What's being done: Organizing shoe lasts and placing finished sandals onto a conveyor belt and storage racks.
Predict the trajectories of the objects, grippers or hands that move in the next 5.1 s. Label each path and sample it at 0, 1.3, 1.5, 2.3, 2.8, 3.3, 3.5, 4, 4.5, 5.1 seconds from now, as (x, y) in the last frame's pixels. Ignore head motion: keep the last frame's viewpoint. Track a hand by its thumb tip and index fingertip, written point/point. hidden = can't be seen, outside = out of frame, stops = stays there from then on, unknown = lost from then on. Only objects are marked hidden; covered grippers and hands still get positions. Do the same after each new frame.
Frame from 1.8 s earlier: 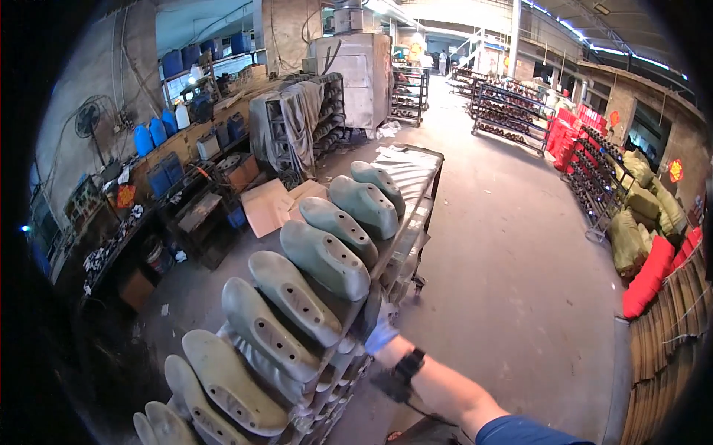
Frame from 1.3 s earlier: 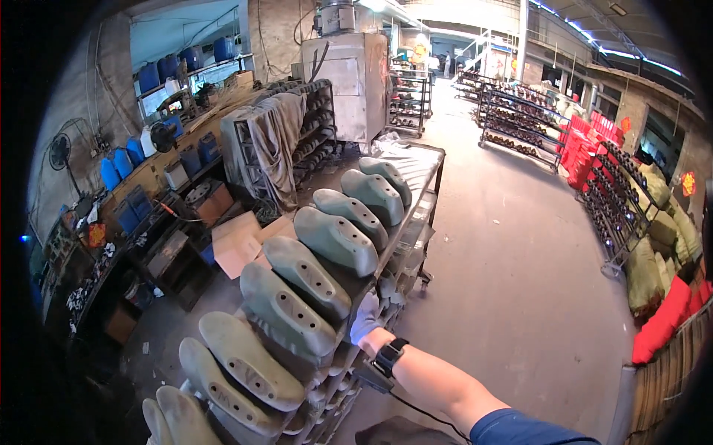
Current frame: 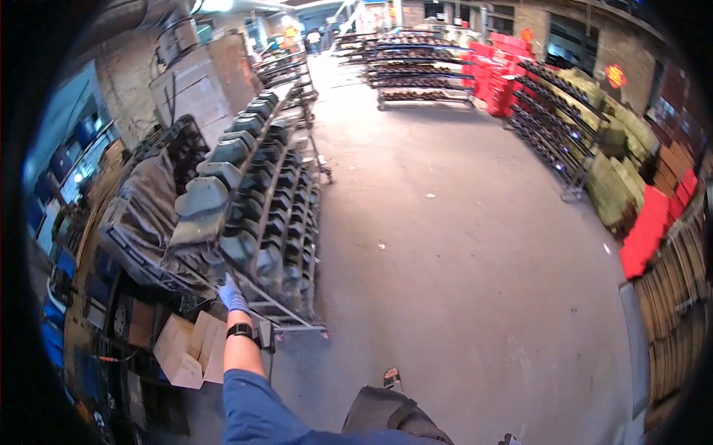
right hand: (508, 435)/(500, 439) outside unknown

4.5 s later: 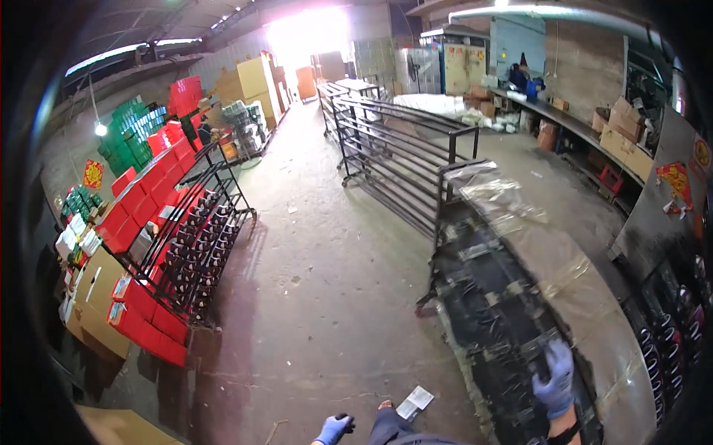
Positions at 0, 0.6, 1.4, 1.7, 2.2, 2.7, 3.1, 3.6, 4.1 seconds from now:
wheeled rack with taped grey shelf covers: (535, 317) (558, 331) (558, 331) (558, 331) (491, 172) (494, 175) (482, 169) (480, 175) (500, 171)
black metal bar rack: (401, 167) (401, 167) (401, 167) (401, 167) (417, 129) (428, 139) (427, 142) (418, 149) (421, 138)
left hand: (353, 419)/(354, 420) (393, 261)/(399, 258) (402, 200)/(417, 196) (394, 164)/(403, 156) (407, 135)/(416, 120) (424, 132)/(423, 130) (438, 130)/(436, 129) stops
right hand: (538, 379)/(547, 350) (471, 253)/(466, 254) (504, 197)/(506, 196) (487, 172)/(498, 155) (499, 175)/(512, 160) (500, 172)/(510, 158) (497, 161)/(508, 151) (508, 155)/(516, 153) (514, 159)/(522, 155)

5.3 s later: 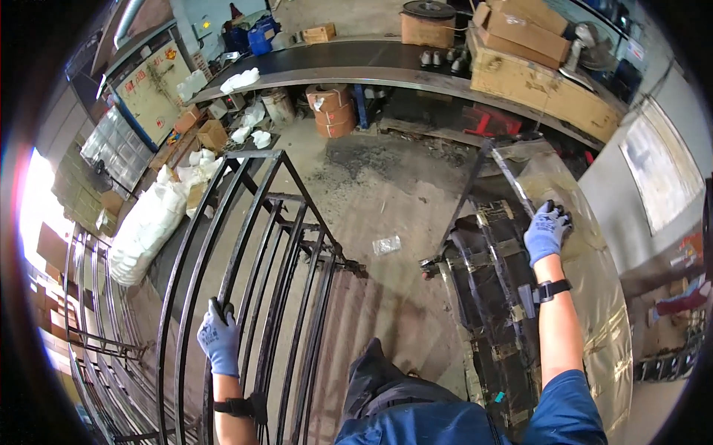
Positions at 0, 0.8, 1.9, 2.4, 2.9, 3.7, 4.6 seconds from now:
wheeled rack with taped grey shelf covers: (535, 295) (497, 183) (409, 134) (409, 134) (409, 134) (431, 133) (442, 102)
black metal bar rack: (256, 300) (251, 168) (253, 130) (251, 131) (249, 137) (249, 133) (279, 102)
left hand: (226, 316)/(209, 300) (242, 139)/(233, 136) (235, 99)/(232, 100) (228, 106)/(223, 106) (228, 108)/(223, 106) (235, 100)/(229, 98) (420, 66)/(426, 65)
right hand: (539, 224)/(551, 204) (510, 136)/(518, 119) (402, 95)/(414, 89) (329, 155)/(325, 163) (335, 164)/(335, 172) (429, 163)/(436, 164) (480, 207)/(491, 214)

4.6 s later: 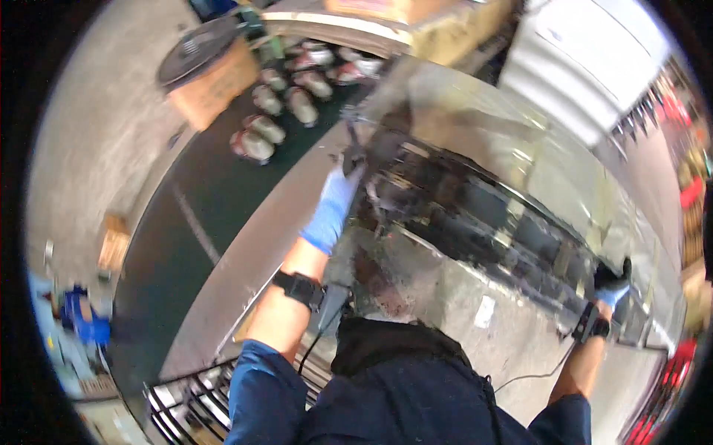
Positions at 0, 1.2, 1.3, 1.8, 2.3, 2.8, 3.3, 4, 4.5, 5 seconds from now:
wheeled rack with taped grey shelf covers: (501, 200) (512, 188) (523, 181) (439, 112) stops
brown strap sandal: (247, 146) (247, 146) (247, 146) (247, 146) (264, 128) (271, 163) (271, 163) (260, 167) (193, 227) outside
brown strap sandal: (261, 127) (261, 127) (261, 127) (261, 127) (282, 106) (290, 140) (290, 140) (283, 145) (203, 195) (184, 426)
green shoe last: (257, 148) (257, 148) (257, 148) (257, 148) (268, 131) (302, 191) (476, 44) (505, 74) stops
green shoe last: (270, 131) (270, 131) (270, 131) (270, 131) (294, 112) (332, 185) (508, 80) (531, 97) stops
left hand: (363, 168)/(356, 153) (351, 230)/(348, 222) (319, 238)/(317, 230) (281, 143)/(273, 146) (279, 133)/(259, 132) (307, 207)/(302, 203) (471, 65)/(468, 46) (294, 167)/(266, 174) (199, 226)/(192, 228) outside
right hand: (628, 259)/(619, 246) (609, 275)/(605, 260) (566, 255)/(562, 240) (306, 129)/(312, 121) (293, 117)/(296, 102) (347, 196)/(346, 192) (512, 103)/(519, 104) (402, 175)/(400, 164) (372, 191)/(369, 185) (386, 207)/(379, 202)

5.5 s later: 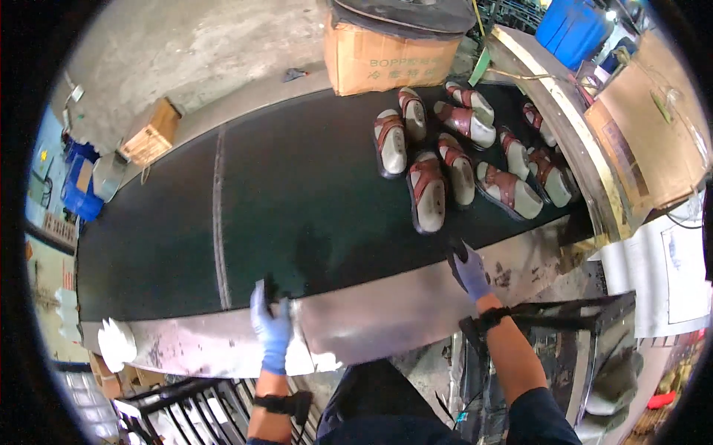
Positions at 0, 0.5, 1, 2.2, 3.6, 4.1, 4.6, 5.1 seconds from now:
brown strap sandal: (389, 136) (376, 124) (335, 155) (286, 250) stops
brown strap sandal: (411, 108) (398, 105) (369, 143) (320, 245) stops
green shoe last: (393, 152) (382, 138) (333, 176) (593, 442) hidden (592, 423) stops
green shoe last: (414, 122) (406, 121) (375, 163) outside hidden outside stops
green shoe last: (430, 206) (430, 206) (430, 206) (430, 206) (374, 282) (515, 443) outside outside
green shoe last: (462, 182) (462, 182) (462, 182) (462, 182) (411, 269) outside hidden outside
left hand: (283, 299)/(264, 280) (400, 151)/(377, 129) (341, 180)/(323, 157) outside (380, 312)/(365, 292) outside/(497, 430) outside (345, 328)/(326, 308)
right hand: (451, 254)/(455, 243) (409, 132)/(420, 110) (367, 167)/(381, 136) outside (409, 303)/(423, 282) outside outside (443, 402)/(460, 380)

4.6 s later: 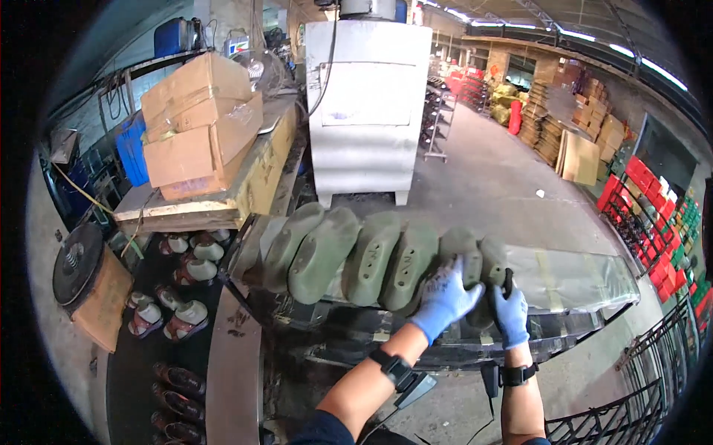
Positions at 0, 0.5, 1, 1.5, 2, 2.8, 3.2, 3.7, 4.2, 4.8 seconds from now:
brown strap sandal: (181, 442) (181, 442) outside outside hidden hidden hidden hidden hidden hidden
brown strap sandal: (178, 428) (178, 428) (182, 434) outside hidden hidden hidden hidden hidden hidden
brown strap sandal: (178, 404) (178, 404) (186, 403) (243, 441) hidden hidden hidden hidden hidden hidden
brown strap sandal: (180, 379) (180, 379) (185, 376) (219, 421) hidden hidden hidden hidden hidden hidden
brown strap sandal: (183, 324) (183, 324) (183, 324) (183, 324) (183, 324) (183, 324) (179, 363) (164, 384) (157, 405) (180, 427)
brown strap sandal: (168, 296) (168, 296) (168, 296) (168, 296) (168, 296) (168, 296) (168, 296) (166, 321) (156, 380) (180, 401)
green shoe last: (457, 267) (464, 247) stops
green shoe last: (192, 314) (192, 314) (192, 314) (192, 314) (192, 314) (192, 314) (192, 359) (168, 387) (163, 411) (235, 429)
green shoe last: (174, 300) (174, 300) (174, 300) (174, 300) (174, 300) (174, 300) (174, 300) (182, 331) (169, 387) (252, 404)
left hand: (477, 282)/(460, 254) (229, 436)/(218, 440) outside outside unknown
right hand: (498, 289)/(507, 282) (289, 400)/(284, 380) (198, 398)/(202, 390) (235, 424)/(235, 417) unknown

